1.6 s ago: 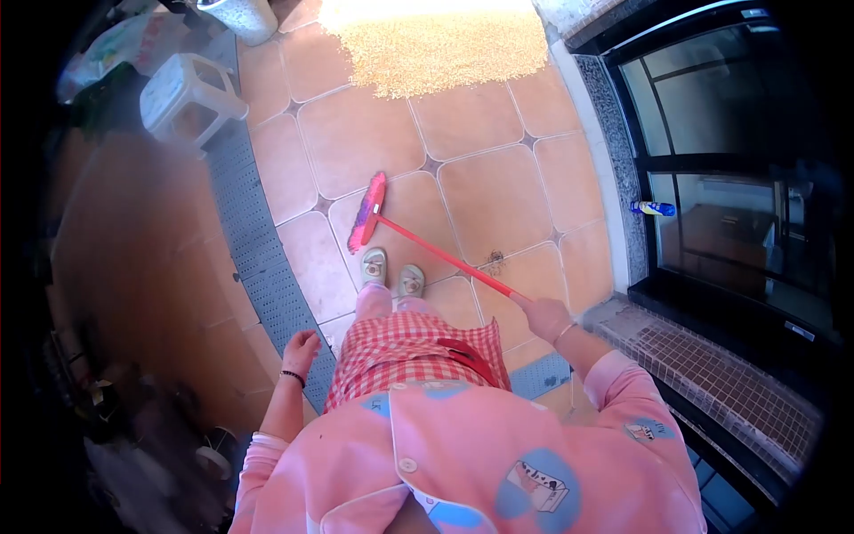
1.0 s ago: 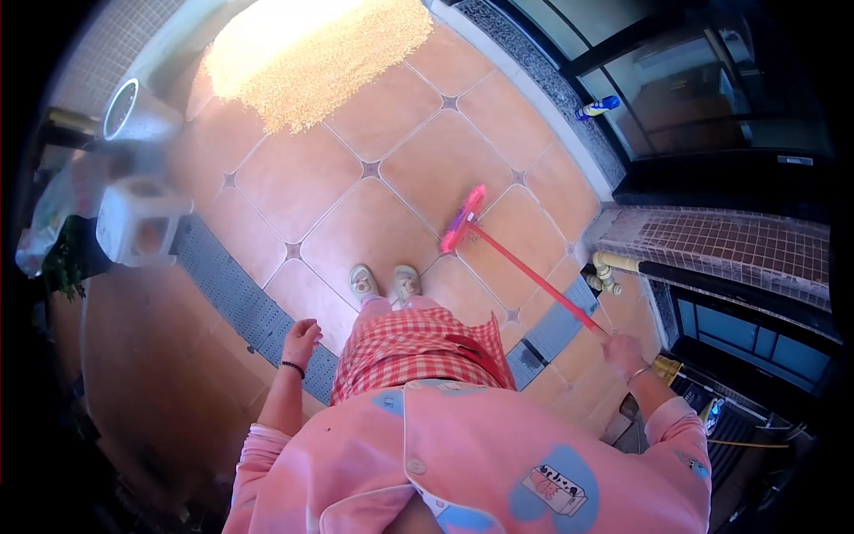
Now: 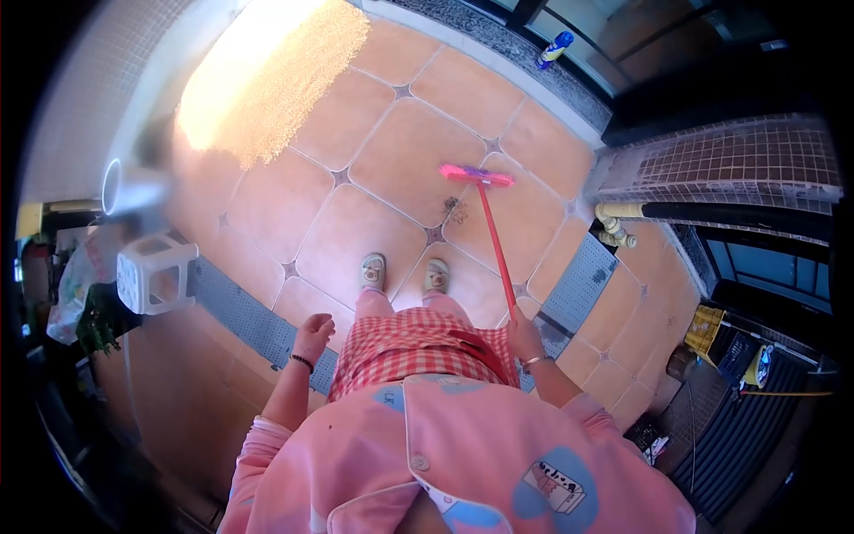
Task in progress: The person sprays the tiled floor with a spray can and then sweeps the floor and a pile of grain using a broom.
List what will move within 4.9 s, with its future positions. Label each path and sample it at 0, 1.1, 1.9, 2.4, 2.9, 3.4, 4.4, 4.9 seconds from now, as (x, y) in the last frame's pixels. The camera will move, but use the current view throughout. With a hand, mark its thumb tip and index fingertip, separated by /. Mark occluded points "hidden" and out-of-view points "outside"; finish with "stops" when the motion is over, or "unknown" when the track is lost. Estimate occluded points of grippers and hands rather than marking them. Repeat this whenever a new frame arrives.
red broom with pink head: (494, 234) (459, 247) (461, 263) (516, 330) (482, 290) (456, 274) (440, 307) (435, 256)
left hand: (331, 322)/(330, 317) (291, 277)/(293, 274) (296, 272)/(298, 270) (285, 270)/(287, 268) (290, 265)/(292, 262) (288, 272)/(291, 269) (318, 271)/(319, 269) (303, 255)/(305, 253)
right hand: (513, 323)/(514, 307) (465, 355)/(470, 342) (466, 368)/(475, 351) (498, 383)/(499, 380) (476, 377)/(472, 368) (454, 340)/(454, 330) (430, 399)/(441, 384) (461, 407)/(469, 386)

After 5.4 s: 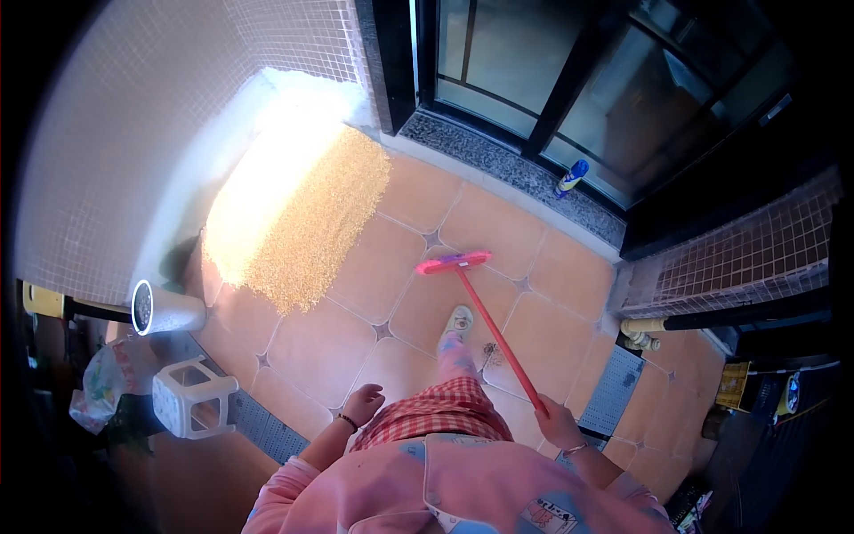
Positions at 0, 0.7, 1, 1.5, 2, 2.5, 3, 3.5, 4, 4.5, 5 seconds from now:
red broom with pink head: (491, 324) (490, 143) (500, 132) (504, 134) (469, 186) (423, 203) (425, 201) (450, 219) (449, 220) stops
blue and yellow spray can: (571, 179) (571, 179) (571, 179) (567, 195) (521, 338) (463, 371) (468, 377) (438, 395) (426, 399) (426, 392) (446, 386)
left hand: (383, 398)/(379, 390) (476, 127)/(472, 137) (478, 86)/(474, 94) (486, 85)/(483, 93) (442, 128)/(435, 140) (380, 116)/(381, 120) (386, 114)/(389, 118) (435, 147)/(422, 156) (438, 154)/(434, 158) (437, 168)/(432, 174) (438, 165)/(427, 174)
right hand: (538, 411)/(539, 396) (549, 214)/(568, 207) (571, 175)/(596, 174) (580, 179)/(593, 185) (555, 326)/(572, 337) (489, 363)/(502, 373) (491, 371)/(503, 382) (463, 386)/(478, 396) (452, 392)/(466, 404) (451, 378)/(467, 385) (468, 374)/(486, 381)

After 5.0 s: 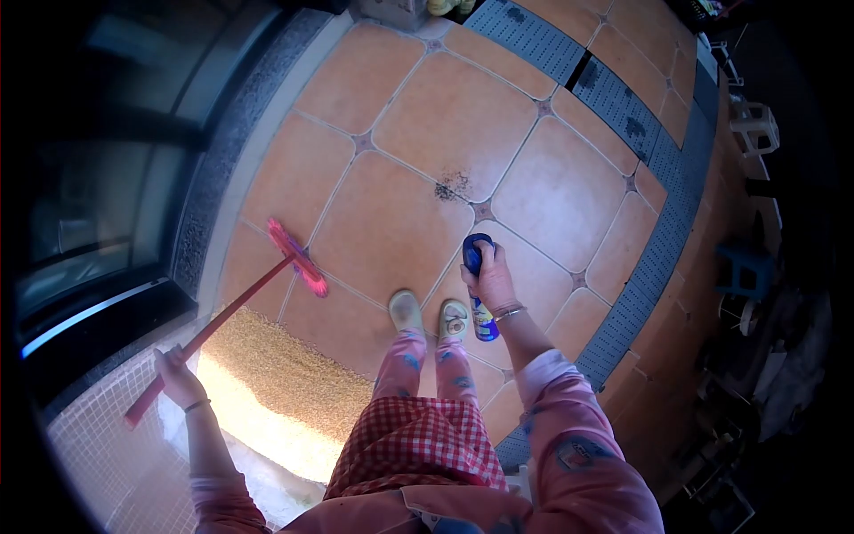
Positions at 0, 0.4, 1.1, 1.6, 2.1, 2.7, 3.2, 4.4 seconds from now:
blue and yellow spray can: (482, 290) (487, 285) (507, 282) (514, 282) (512, 270) (469, 248) (460, 249) (475, 257)
left hand: (158, 348)/(171, 362) (157, 346)/(170, 362) (155, 340)/(167, 353) (157, 335)/(171, 344) (157, 347)/(169, 341) (154, 350)/(168, 365) (164, 361)/(162, 357) (152, 355)/(165, 368)
right hand: (465, 269)/(480, 242) (469, 259)/(484, 235) (500, 256)/(520, 237) (512, 252)/(534, 236) (511, 234)/(532, 218) (459, 216)/(468, 194) (443, 225)/(456, 203) (466, 230)/(480, 210)

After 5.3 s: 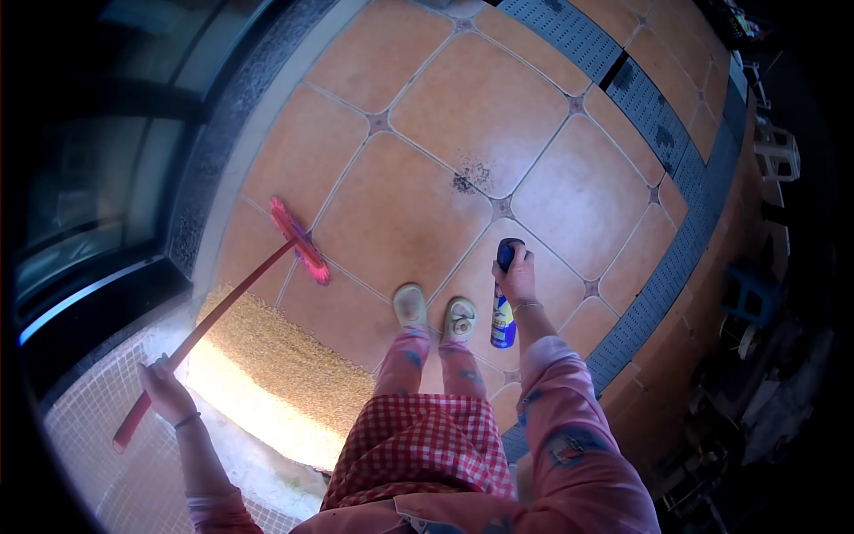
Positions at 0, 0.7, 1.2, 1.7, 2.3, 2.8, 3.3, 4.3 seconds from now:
red broom with pink head: (232, 296) (233, 294) (228, 297) (172, 314) (147, 256) (143, 221) (140, 212) (174, 316)
blue and yellow spray can: (506, 296) (501, 278) (503, 280) (442, 232) (266, 11) outside outside outside
left hand: (140, 363)/(155, 376) (149, 364)/(147, 361) (148, 365)/(146, 361) (137, 367)/(150, 379) (117, 324)/(127, 326) (105, 273)/(119, 275) (106, 265)/(113, 268) (248, 358)/(240, 325)
right hand: (496, 265)/(514, 245) (488, 245)/(501, 224) (493, 246)/(509, 225) (439, 231)/(460, 193) (262, 7)/outside outside outside (196, 323)/(226, 294)

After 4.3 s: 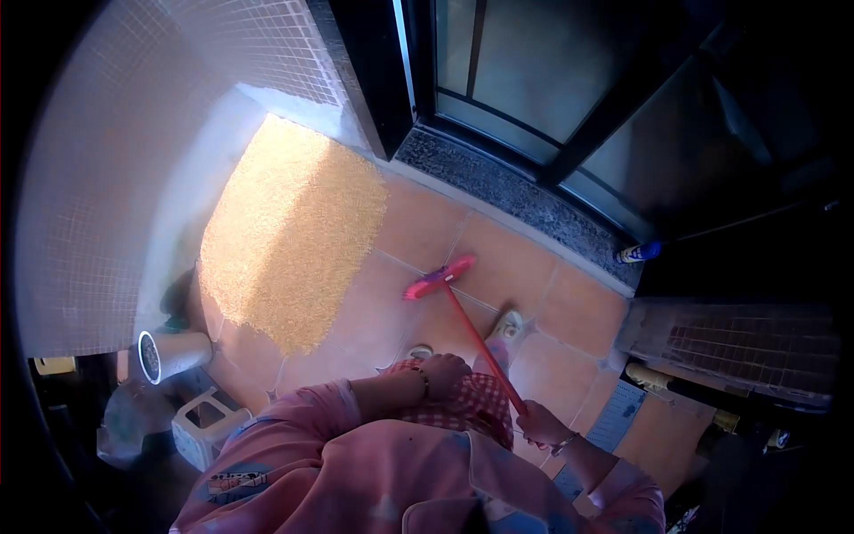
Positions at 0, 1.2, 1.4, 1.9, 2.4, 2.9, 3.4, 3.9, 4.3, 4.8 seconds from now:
red broom with pink head: (471, 330) (449, 176) (453, 174) (470, 213) (490, 281) (490, 298) (489, 296) (405, 267) (412, 310) (418, 304)
left hand: (455, 389)/(466, 373) (381, 430)/(375, 430) (386, 428)/(380, 427) (392, 410)/(387, 410) (383, 398)/(377, 396) (351, 408)/(347, 404) (334, 415)/(331, 411) (327, 425)/(326, 424) stops
right hand: (514, 421)/(515, 415) (532, 164)/(537, 159) (532, 164)/(539, 160) (567, 226)/(563, 219) (555, 357)/(556, 349) (500, 376)/(508, 360) (484, 357)/(492, 347) (433, 327)/(437, 315) (465, 384)/(464, 363) (493, 366)/(488, 348)

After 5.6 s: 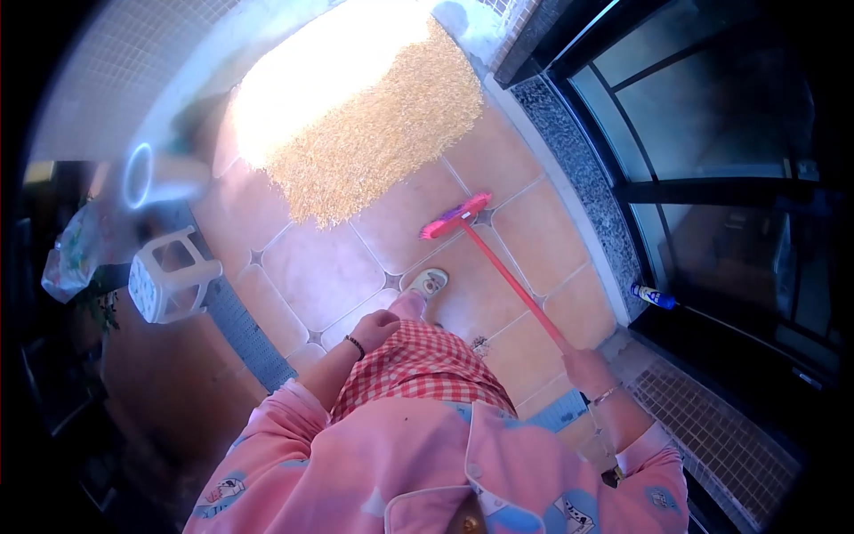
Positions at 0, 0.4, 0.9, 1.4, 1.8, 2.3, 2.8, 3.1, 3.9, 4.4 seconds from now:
red broom with pink head: (503, 270) (430, 303) (553, 310) (530, 323) (523, 314) (515, 383) (488, 459) (479, 437) (499, 450) (416, 400)
left hand: (399, 324)/(397, 319) (409, 358)/(404, 352) (451, 383)/(448, 377) (440, 340)/(434, 335) (435, 351)/(429, 346) (413, 385)/(409, 380) (423, 446)/(420, 437) (397, 441)/(393, 432) (370, 432)/(367, 425) (349, 431)/(347, 424)
right hand: (570, 358)/(565, 336) (508, 340)/(497, 333) (607, 378)/(600, 362) (531, 414)/(537, 391) (532, 409)/(537, 388) (520, 452)/(523, 435) (473, 522)/(483, 509) (474, 503)/(480, 488) (517, 522)/(520, 507) (463, 449)/(457, 435)

